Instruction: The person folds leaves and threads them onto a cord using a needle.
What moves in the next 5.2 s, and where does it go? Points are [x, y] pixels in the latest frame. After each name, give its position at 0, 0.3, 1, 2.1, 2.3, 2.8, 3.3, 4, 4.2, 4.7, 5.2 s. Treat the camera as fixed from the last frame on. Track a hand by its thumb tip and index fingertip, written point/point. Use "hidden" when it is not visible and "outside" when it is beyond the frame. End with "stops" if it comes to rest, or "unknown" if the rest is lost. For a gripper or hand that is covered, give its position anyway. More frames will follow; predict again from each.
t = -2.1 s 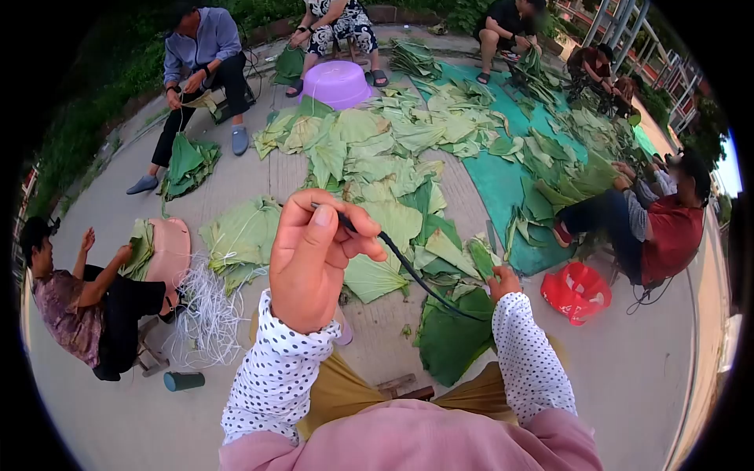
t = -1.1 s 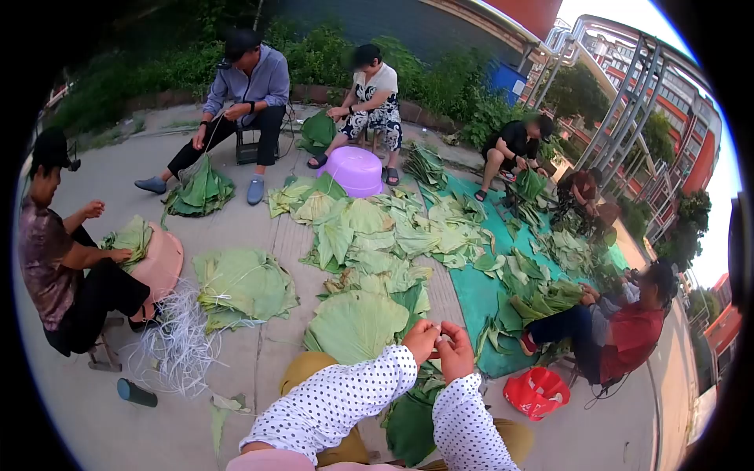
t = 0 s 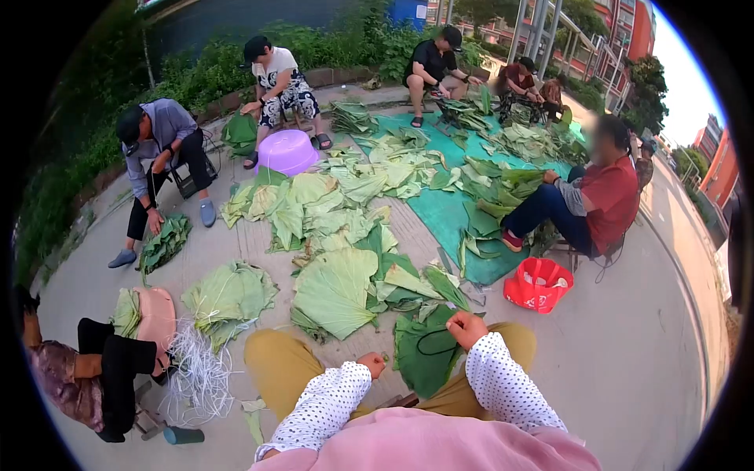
needle with black cord: [434, 338] [434, 319] [404, 284] [413, 277] [412, 277] [403, 279] [406, 280] [407, 277] [405, 280] [401, 287] [403, 279]
large green leaf: [336, 290] [336, 290] [337, 287] [380, 291] [375, 286] [391, 308] [393, 308] [388, 303] [388, 309] [380, 309] [379, 326]
left hand: [385, 365]/[383, 366] [369, 376]/[364, 374] [355, 328]/[352, 318] [369, 277]/[364, 268] [372, 278]/[368, 266] [389, 291]/[387, 285] [392, 288]/[388, 283] [397, 284]/[393, 277] [384, 282]/[384, 280] [385, 287]/[383, 287] [388, 276]/[386, 275]
right hand: [450, 325]/[452, 324] [444, 298]/[445, 298] [413, 284]/[411, 280] [413, 278]/[413, 276] [410, 278]/[410, 275] [404, 282]/[407, 279] [407, 282]/[411, 279] [407, 279]/[408, 278] [405, 281]/[406, 280] [403, 283]/[406, 279] [405, 292]/[403, 290]

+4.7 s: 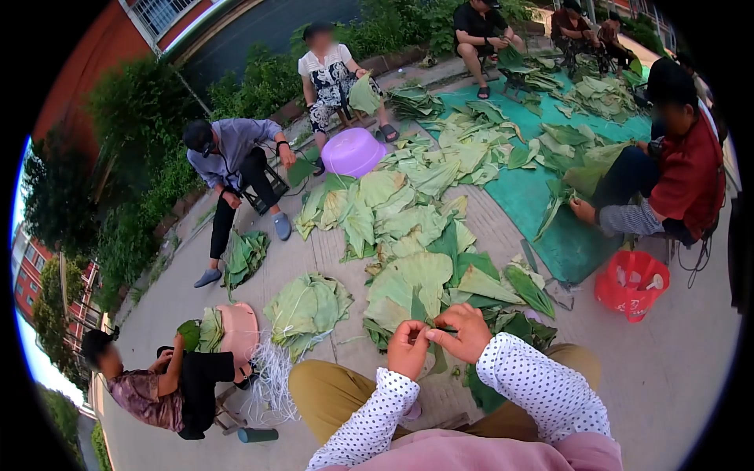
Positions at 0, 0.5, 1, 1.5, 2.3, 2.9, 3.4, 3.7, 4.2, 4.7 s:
needle with black cord: [441, 330] [437, 325] [413, 345] [361, 391] [436, 345] [445, 339] [442, 335] [446, 329] [427, 357] [437, 353]
large green leaf: [430, 341] [435, 354] [477, 362] [487, 369] [480, 376] stops
yellow-tinged green leaf: hidden hidden hidden hidden [390, 314] [390, 314] [392, 307] [403, 301] [417, 334] [424, 319]
left hand: [425, 328]/[424, 326] [418, 323]/[418, 321] [360, 342]/[363, 336] [283, 389]/[293, 378] [428, 343]/[428, 341] [414, 335]/[417, 338] [400, 318]/[401, 319] [397, 319]/[393, 315] [412, 352]/[411, 347] [418, 356]/[419, 344]
right hand: [437, 331]/[444, 323] [455, 326]/[455, 321] [498, 337]/[501, 335] [524, 336]/[533, 332] [439, 350]/[439, 351] [438, 341]/[439, 340] [438, 338]/[438, 336] [442, 332]/[442, 328] [431, 360]/[432, 355] [436, 354]/[437, 350]

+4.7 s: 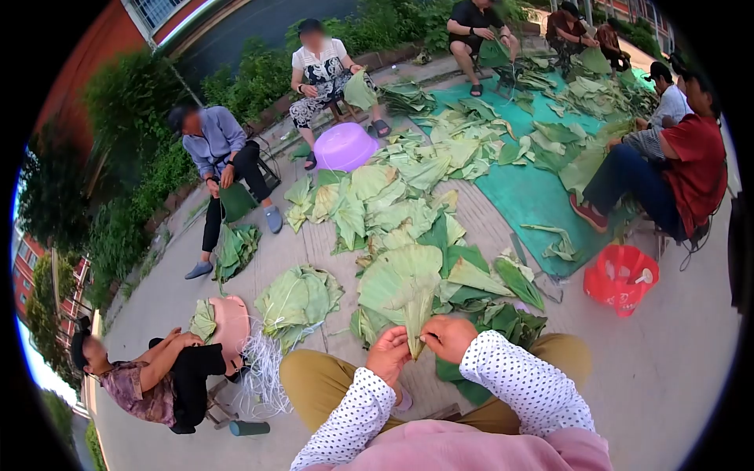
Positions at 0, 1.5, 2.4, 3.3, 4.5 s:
needle with black cord: [429, 337] [415, 333] [403, 335] [364, 363] [421, 334]
yellow-tinged green leaf: [415, 304] [416, 339] [462, 350] [467, 357] [458, 367]
left hand: [409, 341]/[411, 329] [407, 332]/[408, 330] [363, 337]/[366, 331] [304, 359]/[309, 349] [414, 318]/[415, 323]
right hand: [428, 338]/[428, 334] [421, 336]/[418, 320] [478, 326]/[482, 318] [478, 322]/[481, 316] [426, 339]/[428, 332]

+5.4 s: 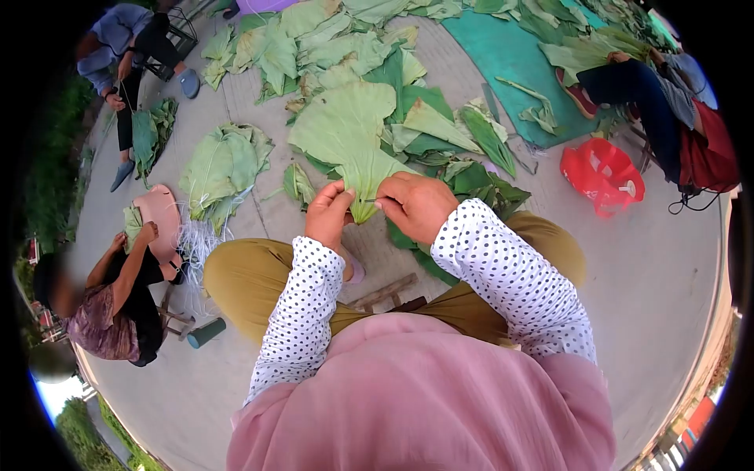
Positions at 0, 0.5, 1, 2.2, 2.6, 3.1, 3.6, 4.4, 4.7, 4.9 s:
needle with black cord: [379, 201] [389, 201] [390, 205] [378, 190] [330, 205] [227, 304] [347, 227] [412, 185] [398, 180] [395, 176]
pale green fan-shaped leaf: [363, 177] [365, 166] [375, 195] [374, 197] [425, 217] [432, 213] [418, 226] stops
left hand: [350, 192]/[356, 184] [352, 195]/[364, 186] [364, 202]/[367, 200] [348, 186]/[350, 183] [224, 210]/[240, 192] [134, 305]/[141, 292] [276, 255]/[278, 243] [344, 181]/[345, 182] [361, 177]/[364, 181] [369, 169]/[369, 174]
right hand: [386, 204]/[388, 198] [388, 205]/[391, 201] [385, 210]/[387, 206] [408, 187]/[407, 188] [463, 189]/[468, 186] [490, 201]/[491, 193] [393, 203]/[380, 186] [414, 190]/[410, 183] [408, 183]/[400, 174] [408, 180]/[400, 168]

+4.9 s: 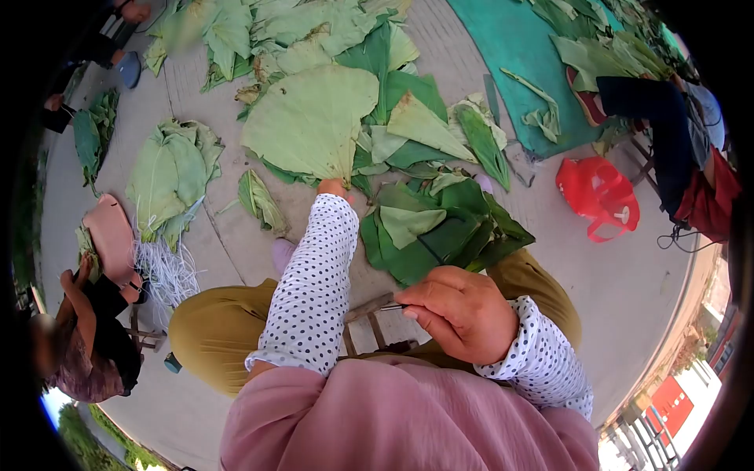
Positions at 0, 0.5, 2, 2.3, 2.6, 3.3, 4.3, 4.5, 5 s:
needle with black cord: [401, 306] [402, 306] [400, 338] [395, 336] [394, 335] [389, 351] outside outside [377, 414]
broad pale green leaf: [312, 120] [305, 110] [356, 308] [355, 309] [353, 300] [339, 302] [401, 246] [402, 244] [393, 249]
left hand: [340, 181]/[339, 182] [332, 161]/[332, 157] [363, 345]/[365, 326] [360, 346]/[360, 336] [361, 347]/[361, 336] [373, 343]/[368, 333] outside outside [353, 444]/[353, 435]
right hand: [419, 311]/[409, 297] [417, 315]/[412, 303] [393, 353]/[392, 337] [386, 352]/[385, 337] [385, 346]/[386, 335] [390, 346]/[389, 335] [463, 250]/[467, 241] [469, 248]/[472, 235] [403, 395]/[377, 373]

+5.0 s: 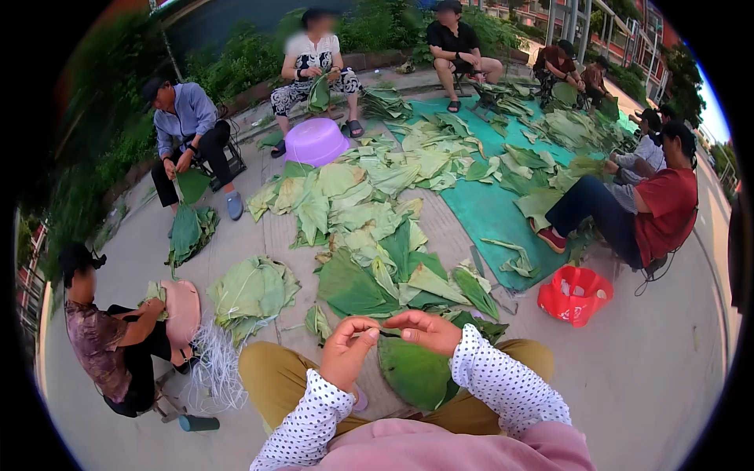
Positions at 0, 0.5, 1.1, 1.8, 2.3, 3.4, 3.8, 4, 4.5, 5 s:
needle with black cord: [388, 332] [404, 317] [392, 317] [424, 317] [401, 317] [406, 311] [397, 319] [397, 318] [401, 320] [404, 320]
crumpled wilted leaf: [317, 323] [317, 323] [317, 312] [391, 310] [391, 318] [380, 320] [381, 321] [395, 329] stops
left hand: [373, 332]/[374, 327] [369, 325]/[368, 324] [332, 329]/[323, 326] [357, 322]/[370, 303] [389, 360]/[407, 350] [344, 301]/[345, 295] [359, 312]/[362, 312] [375, 320]/[377, 318] [384, 323]/[385, 318] [375, 323]/[382, 318]
right hand: [402, 331]/[390, 323] [405, 317]/[405, 318] [397, 317]/[397, 318] [425, 285]/[420, 282] [400, 320]/[399, 323] [411, 311]/[408, 313] [403, 321]/[405, 323] stops

